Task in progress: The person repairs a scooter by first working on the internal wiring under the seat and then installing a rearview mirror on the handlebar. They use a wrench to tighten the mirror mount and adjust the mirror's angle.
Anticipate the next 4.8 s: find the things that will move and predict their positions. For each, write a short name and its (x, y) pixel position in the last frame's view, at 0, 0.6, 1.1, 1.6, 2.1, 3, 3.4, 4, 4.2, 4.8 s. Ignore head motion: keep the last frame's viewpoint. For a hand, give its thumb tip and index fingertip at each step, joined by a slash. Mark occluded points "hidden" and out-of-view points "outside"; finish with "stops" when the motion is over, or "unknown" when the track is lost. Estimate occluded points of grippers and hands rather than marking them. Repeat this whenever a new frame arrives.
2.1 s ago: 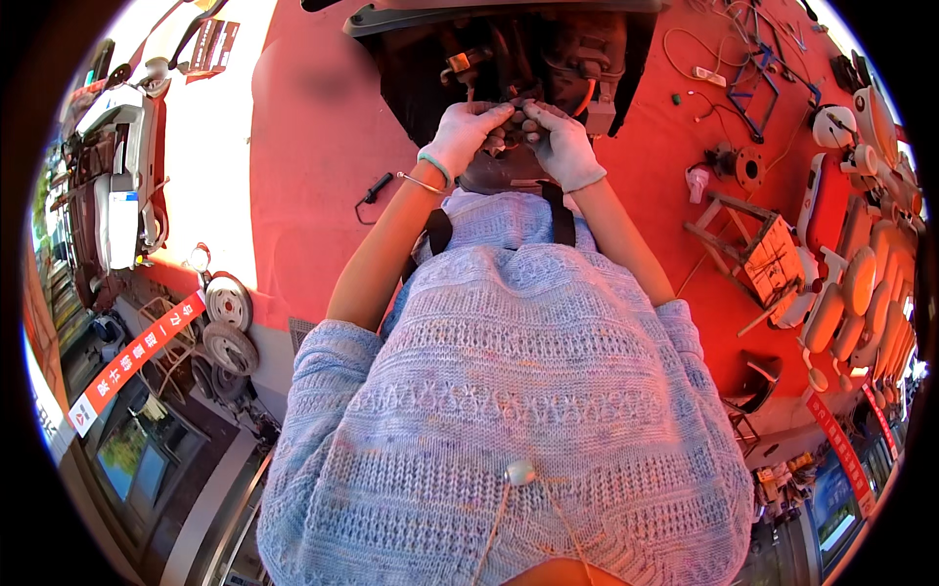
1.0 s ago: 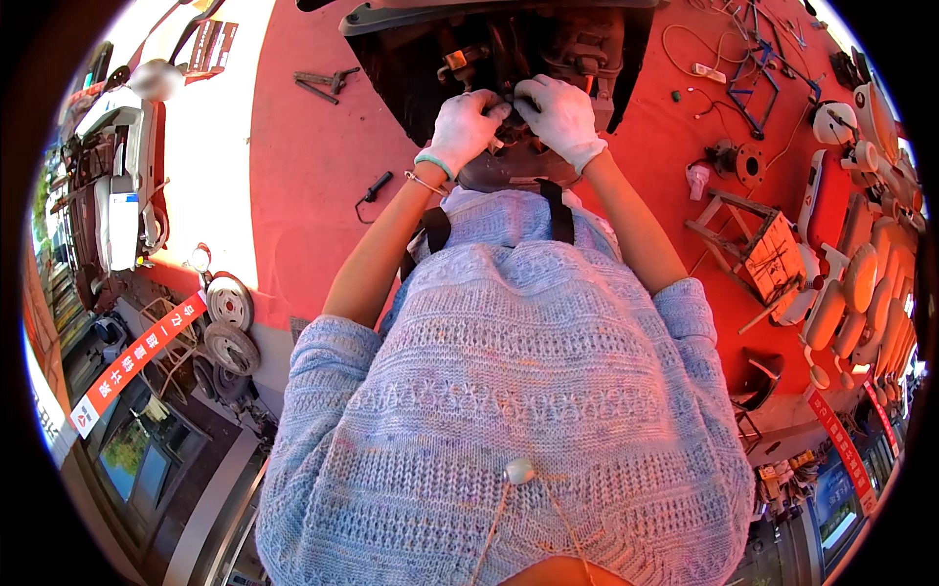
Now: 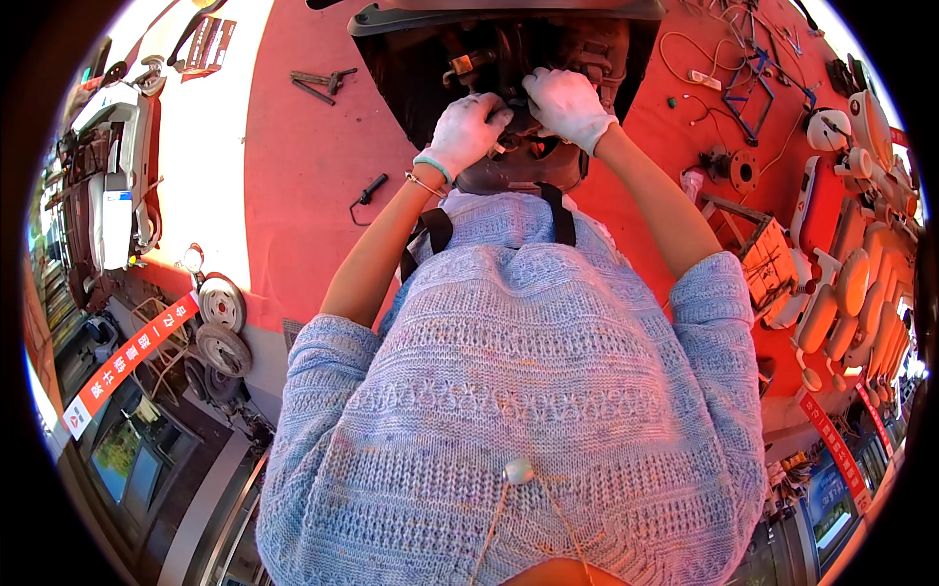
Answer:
wiring bundle with connectors: (516, 113) (512, 112) (506, 112) (506, 109) (513, 119) (556, 117) (569, 117) (598, 120) (566, 111) (564, 112)
left hand: (506, 113)/(498, 108) (502, 108)/(496, 103) (496, 113)/(495, 107) (488, 109)/(498, 104) (498, 122)/(498, 121) (540, 100)/(543, 108) (523, 92)/(531, 101) (538, 96)/(545, 108) (517, 98)/(516, 86) (508, 110)/(507, 105)
right hand: (536, 101)/(536, 92) (520, 116)/(524, 110) (508, 118)/(512, 107) (505, 114)/(515, 111) (521, 113)/(528, 110) (543, 110)/(531, 120) (519, 149)/(514, 145) (569, 108)/(569, 108) (525, 104)/(533, 105) (514, 98)/(523, 100)

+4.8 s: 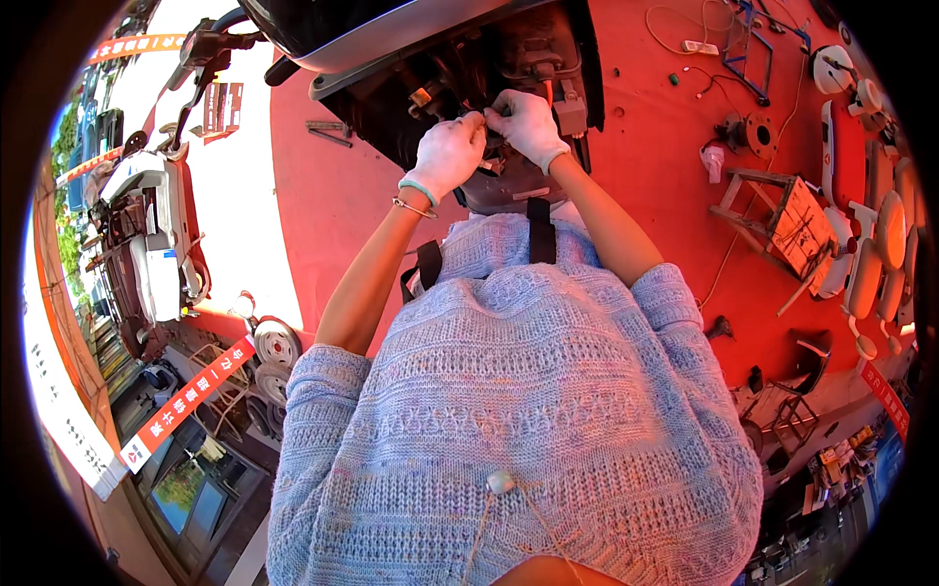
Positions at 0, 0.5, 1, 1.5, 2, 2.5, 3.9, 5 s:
wiring bundle with connectors: (487, 122) (494, 118) (494, 107) (492, 109) (490, 112) (501, 150) stops
left hand: (479, 127)/(478, 122) (478, 155)/(487, 157) (491, 104)/(489, 97) (477, 91)/(485, 99) (472, 99)/(476, 113) (441, 94)/(440, 82) (485, 193)/(482, 179) (434, 60)/(422, 46)
right hand: (486, 113)/(497, 112) (494, 107)/(503, 106) (493, 105)/(496, 100) (490, 105)/(500, 103) (485, 107)/(497, 105) (681, 208)/(675, 207) (804, 222)/(797, 218) (527, 37)/(531, 38)

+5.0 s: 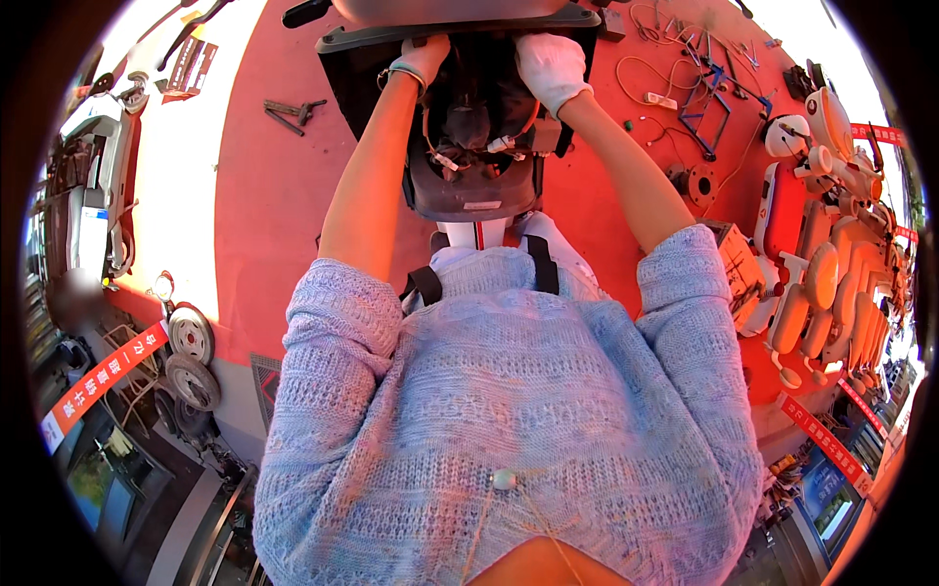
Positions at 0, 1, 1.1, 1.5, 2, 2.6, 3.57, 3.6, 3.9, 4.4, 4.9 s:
left hand: (426, 57)/(421, 41) (430, 44)/(423, 37) (427, 45)/(419, 35) (435, 52)/(421, 48) (427, 57)/(430, 62) (445, 48)/(441, 48) (450, 47)/(461, 43) (455, 49)/(461, 42) (450, 46)/(453, 47) (442, 52)/(450, 56) (440, 56)/(444, 59)
right hand: (529, 54)/(532, 57) (478, 41)/(493, 51) (477, 40)/(492, 50) (477, 36)/(491, 47) (485, 30)/(493, 43) (520, 28)/(535, 27) (493, 64)/(486, 44) (490, 64)/(483, 45) (490, 53)/(477, 55) (491, 47)/(478, 54) (488, 42)/(487, 53)

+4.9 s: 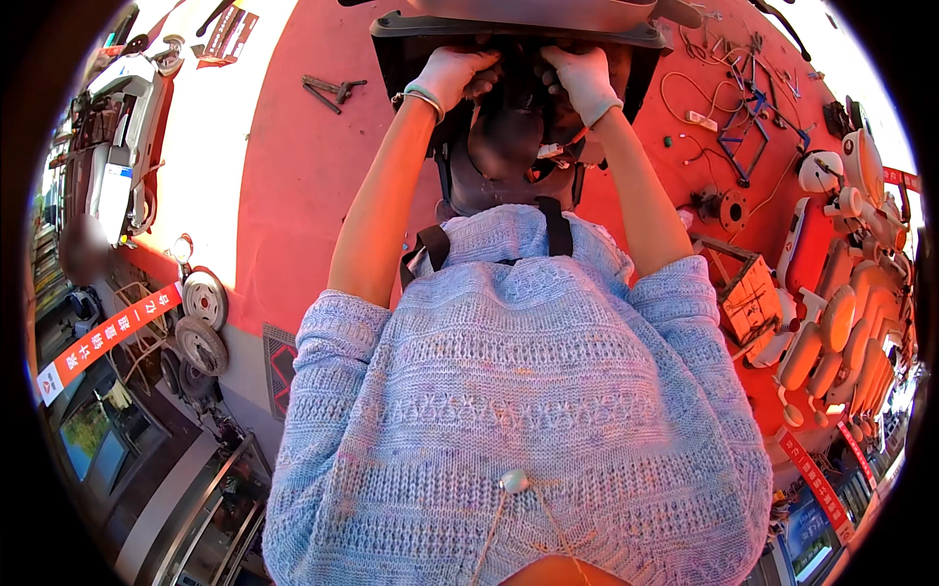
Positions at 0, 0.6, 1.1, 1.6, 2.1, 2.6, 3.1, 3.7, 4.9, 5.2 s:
left hand: (494, 53)/(497, 56) (505, 53)/(516, 58) (519, 49)/(532, 47) (523, 48)/(533, 49) (532, 48)/(542, 47) stops
right hand: (544, 46)/(542, 56) (564, 58)/(550, 45) (557, 39)/(552, 40) (561, 36)/(559, 43) (564, 31)/(567, 46) (563, 35)/(568, 53) (584, 65)/(555, 49) (563, 38)/(561, 50) (557, 45)/(548, 51) (556, 51)/(552, 43)

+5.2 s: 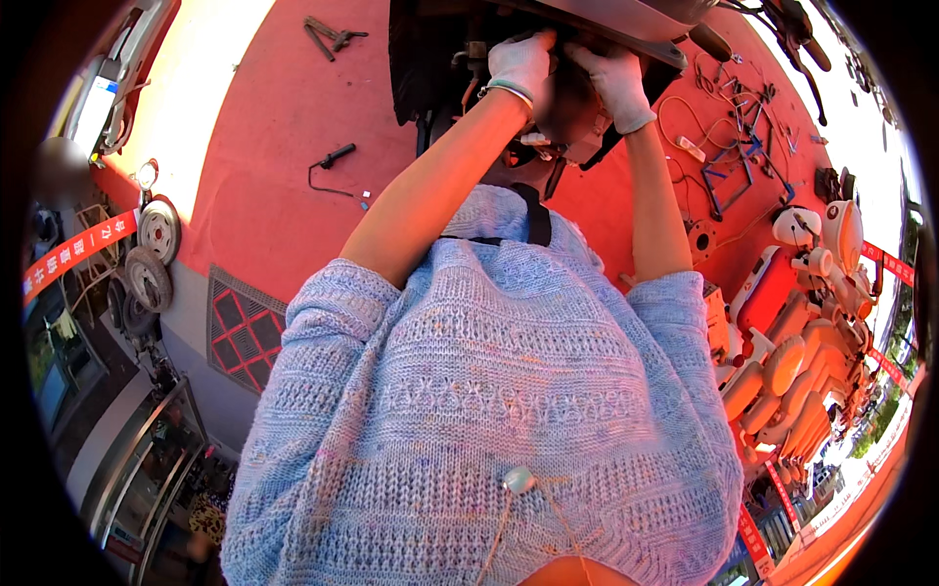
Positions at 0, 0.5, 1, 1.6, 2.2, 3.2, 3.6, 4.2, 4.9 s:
left hand: (552, 31)/(553, 38) (550, 30)/(553, 36) (548, 32)/(552, 35) (561, 64)/(559, 38) (552, 46)/(546, 46) (546, 49)/(538, 41) (531, 48)/(528, 42) (535, 41)/(539, 38) (556, 39)/(553, 40)
right hand: (573, 45)/(570, 36) (565, 44)/(574, 42) (562, 41)/(568, 38) (560, 46)/(566, 47) (558, 52)/(562, 51) (552, 45)/(562, 43) (542, 33)/(560, 30) (556, 39)/(569, 44) (570, 47)/(578, 45)

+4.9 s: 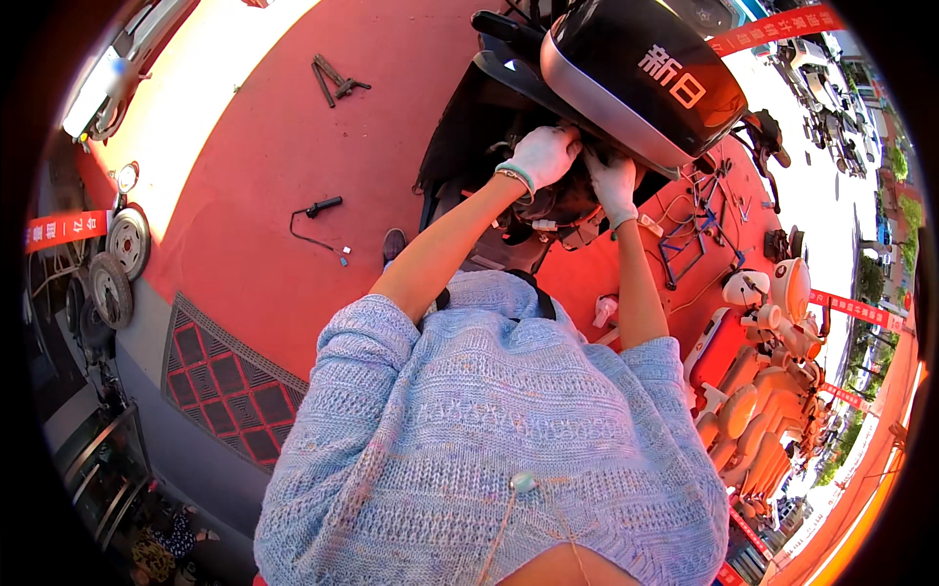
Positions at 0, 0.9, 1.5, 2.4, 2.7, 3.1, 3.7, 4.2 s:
left hand: (578, 142)/(573, 140) (550, 137)/(542, 134) outside outside (608, 234)/(600, 225) (702, 254)/(685, 247) (765, 122)/(750, 111) (758, 107)/(747, 112)
right hand: (584, 148)/(589, 145) (609, 195)/(605, 201) (642, 208)/(633, 215) (569, 355)/(564, 357) (570, 435)/(564, 436) (637, 405)/(633, 403) (736, 223)/(731, 222) (698, 103)/(693, 105)

